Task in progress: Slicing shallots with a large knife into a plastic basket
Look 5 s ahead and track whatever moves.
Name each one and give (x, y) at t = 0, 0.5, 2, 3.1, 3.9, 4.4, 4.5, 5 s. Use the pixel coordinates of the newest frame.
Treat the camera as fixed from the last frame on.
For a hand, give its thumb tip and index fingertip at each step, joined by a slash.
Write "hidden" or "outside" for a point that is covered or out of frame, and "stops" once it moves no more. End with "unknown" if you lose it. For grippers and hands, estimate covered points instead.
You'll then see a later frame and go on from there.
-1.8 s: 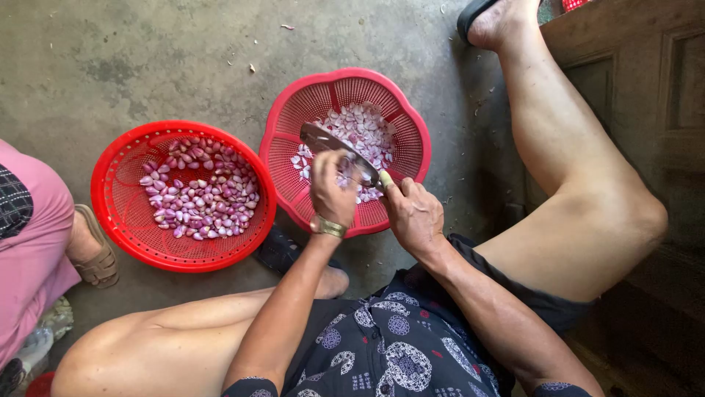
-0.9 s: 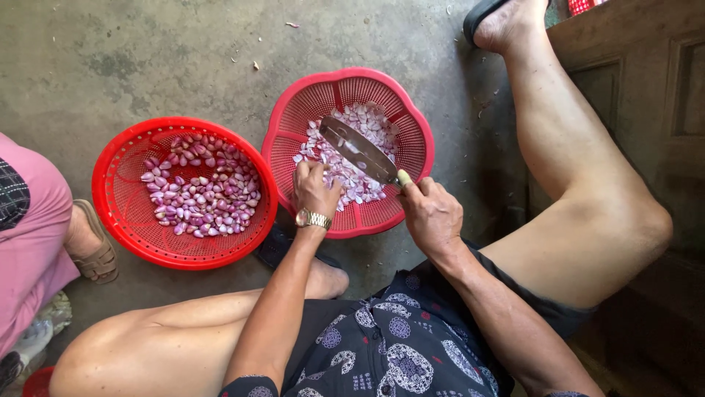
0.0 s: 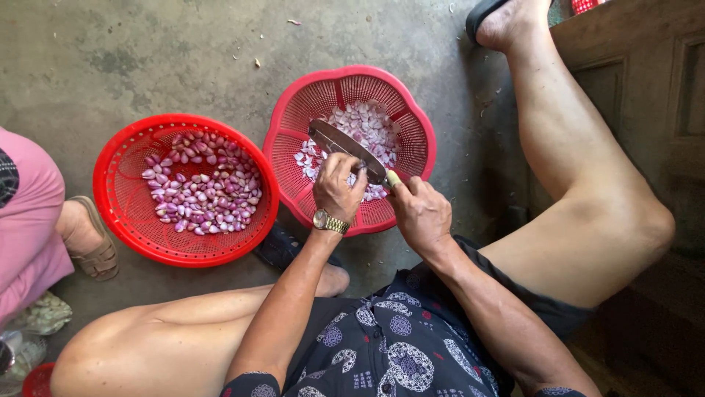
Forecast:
large slotted steel knife: (350, 152) (355, 150) (357, 140) (344, 172) (354, 153) (347, 170) stops
left hand: (361, 171)/(358, 166) (351, 173)/(354, 169) (243, 156)/(234, 143) (308, 154)/(319, 159) (334, 149)/(342, 166) (325, 158)/(332, 156) stops
right hand: (387, 197)/(394, 188) (396, 193)/(394, 174) (386, 189)/(392, 176) (374, 214)/(381, 205) (383, 197)/(389, 185) (380, 212)/(387, 204) (381, 210)/(387, 199) (385, 213)/(391, 205)

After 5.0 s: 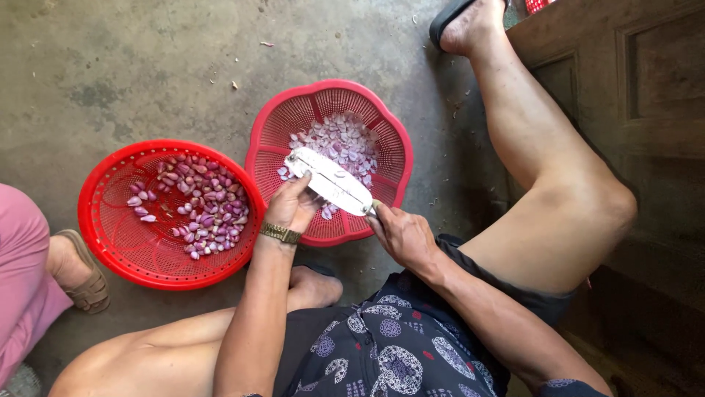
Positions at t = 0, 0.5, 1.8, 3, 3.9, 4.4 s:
large slotted steel knife: (332, 182) (338, 160) (326, 192) (333, 167) (331, 177) (331, 174)
left hand: (307, 167)/(315, 169) (301, 171)/(294, 165) (270, 165)/(287, 169) (321, 172)/(327, 176) (313, 172)/(312, 176) (307, 173)/(322, 179)
right hand: (369, 220)/(375, 212) (370, 201)/(379, 197) (364, 227)/(371, 217) (366, 209)/(369, 196) (366, 216)/(370, 205) (367, 213)/(373, 202)

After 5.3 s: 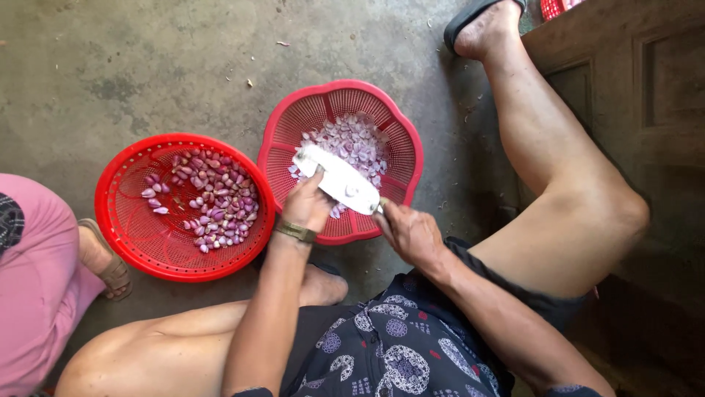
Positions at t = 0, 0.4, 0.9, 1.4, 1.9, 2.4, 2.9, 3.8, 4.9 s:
large slotted steel knife: (340, 181) (348, 159) (345, 160) (345, 161) (344, 158) (335, 173) stops
left hand: (320, 167)/(332, 163) (343, 175)/(344, 179) (253, 193)/(249, 193) (251, 198)/(238, 195) (232, 169)/(239, 165) (309, 166)/(327, 175) (306, 163)/(325, 168) (316, 170)/(327, 169) (318, 167)/(327, 173)
right hand: (373, 220)/(381, 211) (378, 202)/(386, 192) (377, 202)/(385, 196) (378, 203)/(382, 193) (376, 202)/(382, 196) (368, 213)/(374, 198) (372, 211)/(376, 197) (370, 217)/(377, 207) (371, 212)/(381, 210)

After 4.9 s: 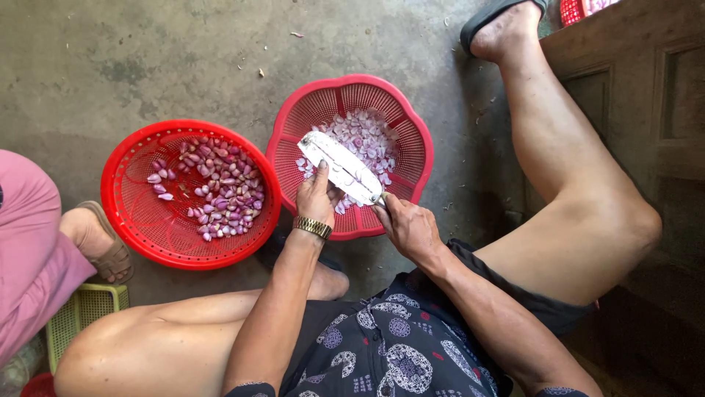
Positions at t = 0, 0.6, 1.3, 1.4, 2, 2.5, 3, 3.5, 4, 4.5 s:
large slotted steel knife: (344, 169) (345, 167) (355, 157) (352, 158) (346, 157) (349, 158) (340, 179) (342, 179) (353, 154) (349, 158)
left hand: (325, 162)/(334, 169) (325, 158)/(334, 163) (243, 166)/(240, 160) (241, 178)/(235, 166) (276, 151)/(276, 155) (328, 159)/(343, 170) (324, 160)/(325, 162) (325, 159)/(332, 157) (341, 172)/(343, 173) (241, 189)/(230, 189)
right hand: (377, 210)/(387, 208) (377, 211)/(384, 209) (384, 201)/(390, 197) (383, 200)/(388, 194) (378, 202)/(385, 199) (378, 201)/(387, 197) (375, 222)/(381, 213) (375, 222)/(382, 212) (383, 199)/(389, 191) (379, 200)/(387, 197)

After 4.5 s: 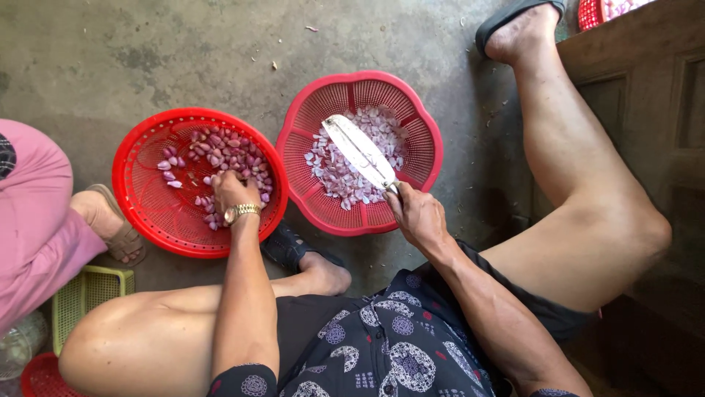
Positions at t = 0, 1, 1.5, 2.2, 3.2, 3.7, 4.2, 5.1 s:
large slotted steel knife: (361, 153) (360, 156) (349, 176) (351, 174) (353, 173) (360, 156) (355, 167) (369, 149)
left hand: (251, 179)/(241, 179) (320, 151)/(329, 156) (312, 153)/(327, 164) (321, 146)/(330, 157) (323, 152)/(335, 154) (351, 162)/(355, 165) (332, 151)/(344, 154) (361, 166)/(361, 172)
right hand: (388, 196)/(396, 194) (387, 198)/(396, 199) (380, 215)/(390, 210) (381, 217)/(387, 207) (384, 216)/(390, 208) (385, 201)/(393, 200) (387, 211)/(394, 203) (394, 195)/(401, 191)

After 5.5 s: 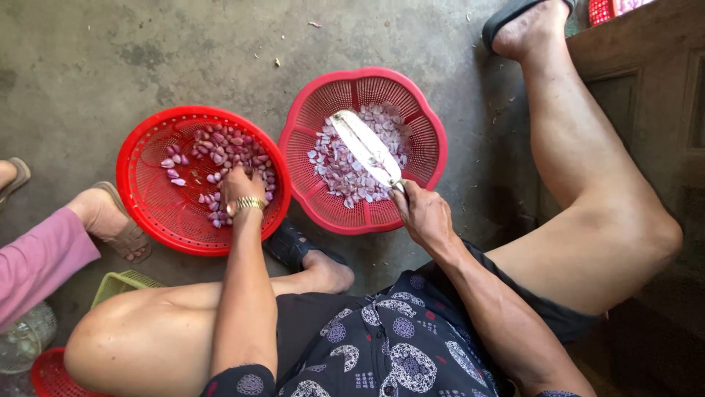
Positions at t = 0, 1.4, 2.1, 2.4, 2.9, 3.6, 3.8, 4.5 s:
large slotted steel knife: (368, 150) (357, 156) (351, 178) (354, 172) (365, 150) (354, 171) (354, 163) (364, 155)
left hand: (256, 172)/(251, 173) (243, 143)/(256, 148) (319, 150)/(328, 153) (331, 149)/(337, 154) (347, 157)/(353, 162) (336, 148)/(343, 147) (331, 148)/(347, 155) (259, 188)/(256, 186)
right hand: (394, 195)/(401, 193) (388, 198)/(392, 192) (387, 213)/(393, 201) (386, 214)/(392, 203) (392, 196)/(399, 190) (385, 213)/(393, 207) (386, 205)/(394, 199) (391, 199)/(397, 194)

